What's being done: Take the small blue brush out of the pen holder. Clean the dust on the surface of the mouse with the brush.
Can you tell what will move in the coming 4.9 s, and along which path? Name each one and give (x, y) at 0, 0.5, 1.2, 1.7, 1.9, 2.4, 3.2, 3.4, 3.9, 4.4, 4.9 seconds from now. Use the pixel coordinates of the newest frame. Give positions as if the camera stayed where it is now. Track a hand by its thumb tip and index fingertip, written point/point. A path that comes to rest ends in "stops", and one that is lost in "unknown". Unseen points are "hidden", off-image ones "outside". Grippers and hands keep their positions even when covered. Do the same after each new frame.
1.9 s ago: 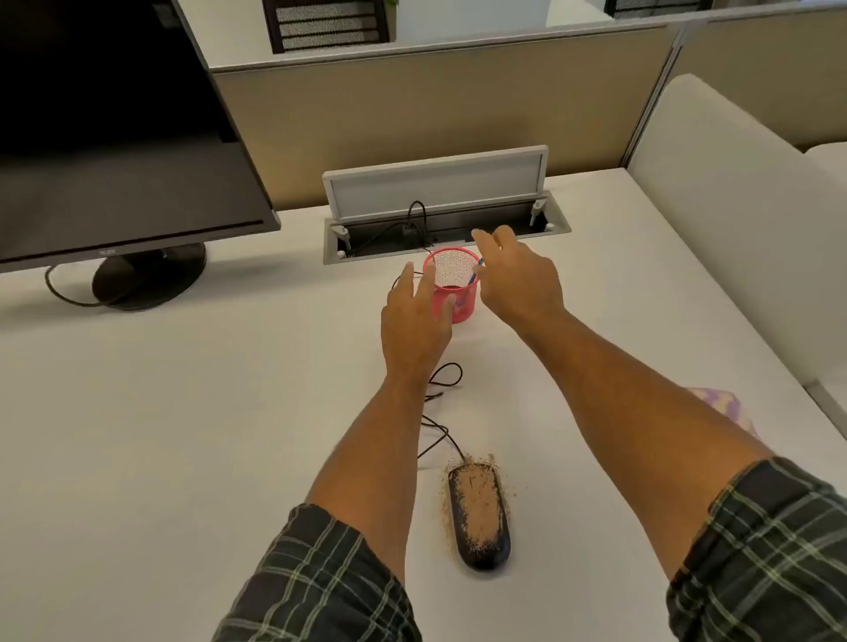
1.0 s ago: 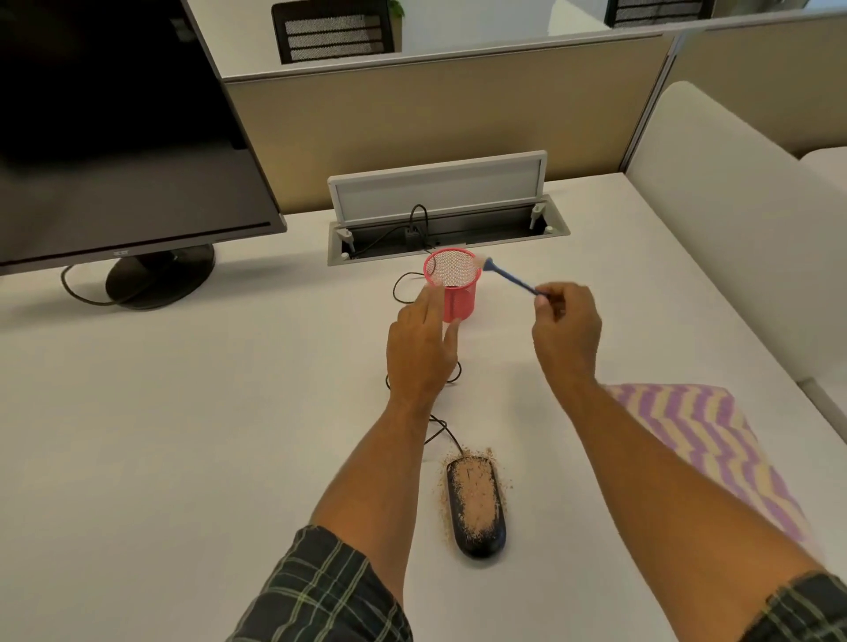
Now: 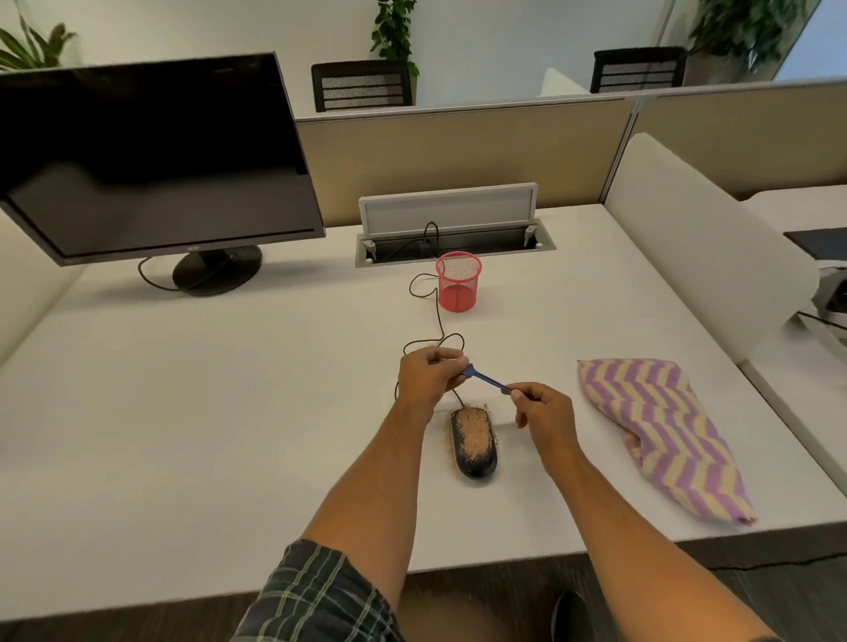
small blue brush: (487, 380) (481, 396) (504, 403) (506, 407) (504, 395) (482, 395) (477, 403) (476, 404) (474, 405) (472, 405) (467, 404)
left hand: (464, 368)/(462, 361) (467, 379)/(461, 375) (458, 411)/(440, 413) (490, 472)/(447, 401) stops
right hand: (513, 392)/(504, 393) (492, 400)/(481, 399) (514, 409)/(514, 412) (516, 411)/(516, 410) (515, 400)/(515, 397) (489, 390)/(488, 385) (484, 396)/(482, 393) (483, 397)/(482, 393) (478, 395)/(477, 394) (475, 394)/(474, 390) (472, 395)/(469, 393)

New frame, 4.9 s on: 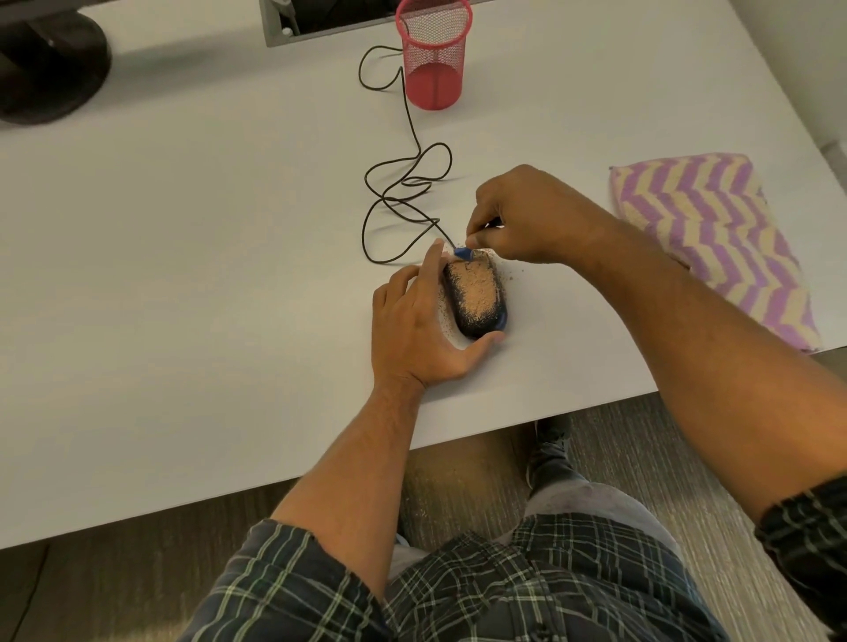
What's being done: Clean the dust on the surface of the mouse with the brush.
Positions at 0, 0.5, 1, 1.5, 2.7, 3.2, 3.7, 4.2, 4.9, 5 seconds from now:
small blue brush: (466, 250) (474, 247) (461, 238) (470, 243) (466, 251) (475, 248) (486, 242) (489, 244) stops
right hand: (472, 235)/(466, 232) (482, 229)/(478, 227) (466, 222)/(465, 219) (473, 226)/(471, 218) (471, 237)/(472, 231) (481, 229)/(483, 224) (488, 234)/(490, 230) (502, 233)/(496, 234) (492, 236)/(492, 232) (492, 236)/(493, 232)

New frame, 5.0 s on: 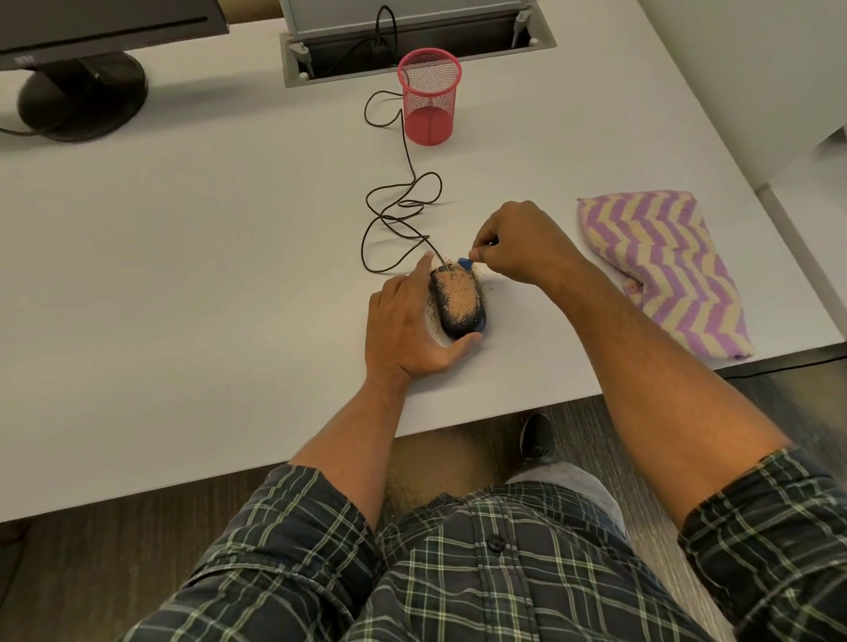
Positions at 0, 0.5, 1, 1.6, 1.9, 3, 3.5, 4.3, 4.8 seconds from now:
small blue brush: (467, 262) (442, 261) (448, 254) (452, 261) (460, 249) (464, 264) (456, 260) (472, 257) (462, 262)
right hand: (474, 250)/(475, 248) (450, 249)/(448, 246) (457, 243)/(456, 239) (459, 253)/(458, 249) (466, 236)/(472, 238) (473, 259)/(469, 256) (459, 256)/(461, 248) (488, 252)/(478, 253) (479, 255)/(470, 255)

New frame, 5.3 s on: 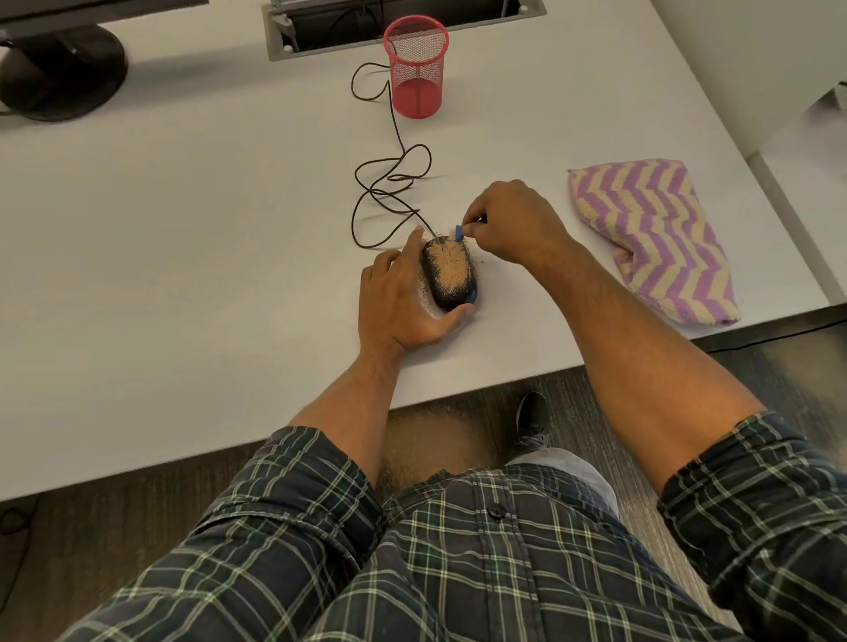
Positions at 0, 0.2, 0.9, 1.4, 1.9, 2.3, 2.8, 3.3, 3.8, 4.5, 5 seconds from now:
small blue brush: (459, 233) (463, 234) (442, 234) (440, 237) (459, 232) (464, 235) (464, 233) (454, 233) (456, 238) (434, 236) (435, 242)
right hand: (472, 227)/(464, 227) (474, 229)/(466, 229) (453, 224)/(444, 221) (452, 227)/(446, 223) (461, 230)/(461, 228) (472, 230)/(470, 229) (469, 230)/(463, 227) (459, 228)/(457, 225) (458, 229)/(457, 226) (441, 229)/(434, 229) (442, 233)/(430, 232)

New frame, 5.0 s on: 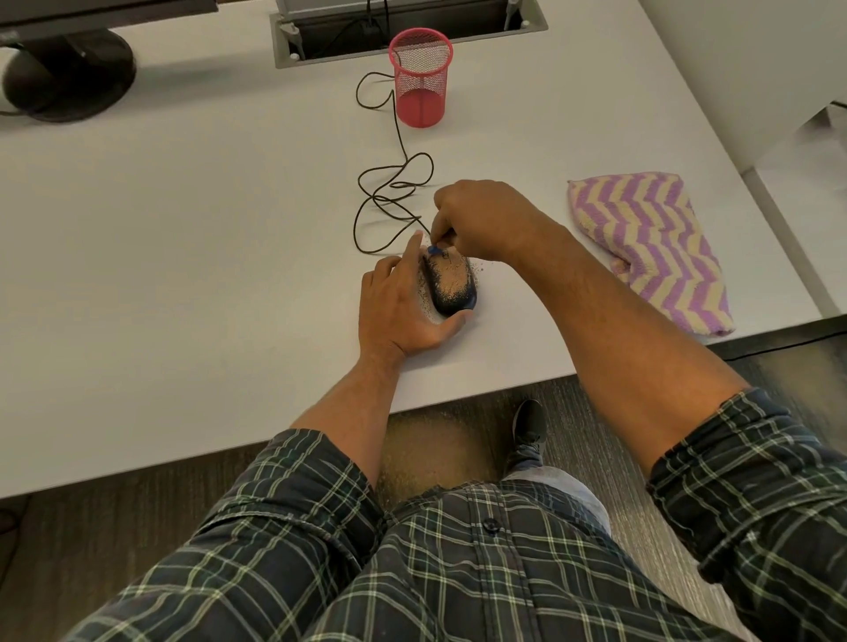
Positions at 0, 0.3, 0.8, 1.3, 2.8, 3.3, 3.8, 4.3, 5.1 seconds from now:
small blue brush: (435, 249) (430, 242) (437, 237) (432, 249) (443, 238) (455, 238) (460, 241) (458, 243) (455, 247)
right hand: (443, 240)/(431, 238) (443, 233)/(432, 232) (442, 231)/(438, 226) (438, 242)/(435, 238) (448, 233)/(450, 228) (459, 234)/(460, 233) (463, 239)/(464, 237) (463, 237)/(464, 236) (461, 244)/(461, 240)

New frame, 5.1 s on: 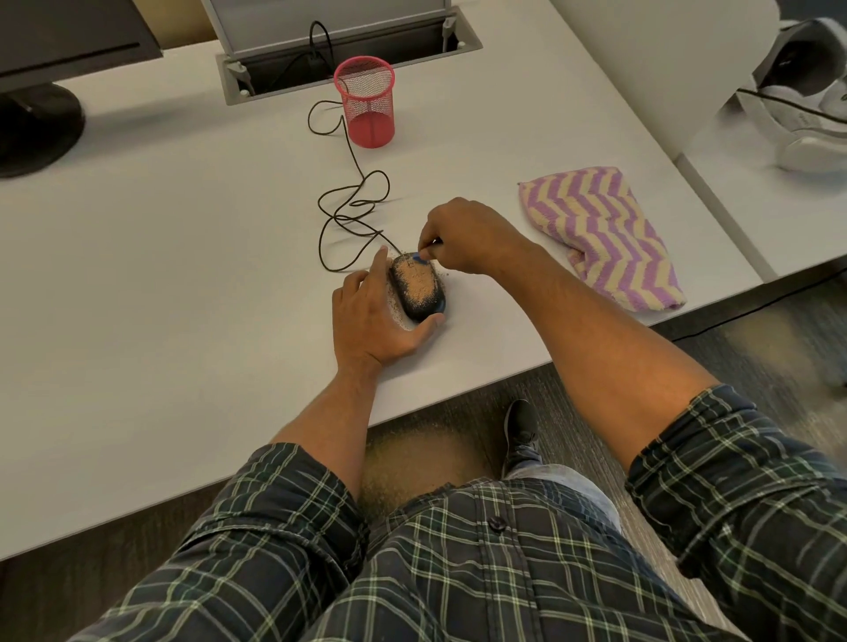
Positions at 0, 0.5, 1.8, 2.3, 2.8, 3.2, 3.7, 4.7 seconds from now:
small blue brush: (418, 255) (414, 241) (396, 264) (414, 248) (398, 259) (406, 255) (419, 249) (407, 250)
right hand: (423, 252)/(423, 248) (415, 238)/(418, 236) (403, 258)/(396, 256) (418, 243)/(416, 239) (404, 248)/(401, 244) (413, 246)/(409, 241) (422, 247)/(421, 244) (410, 243)/(410, 237)

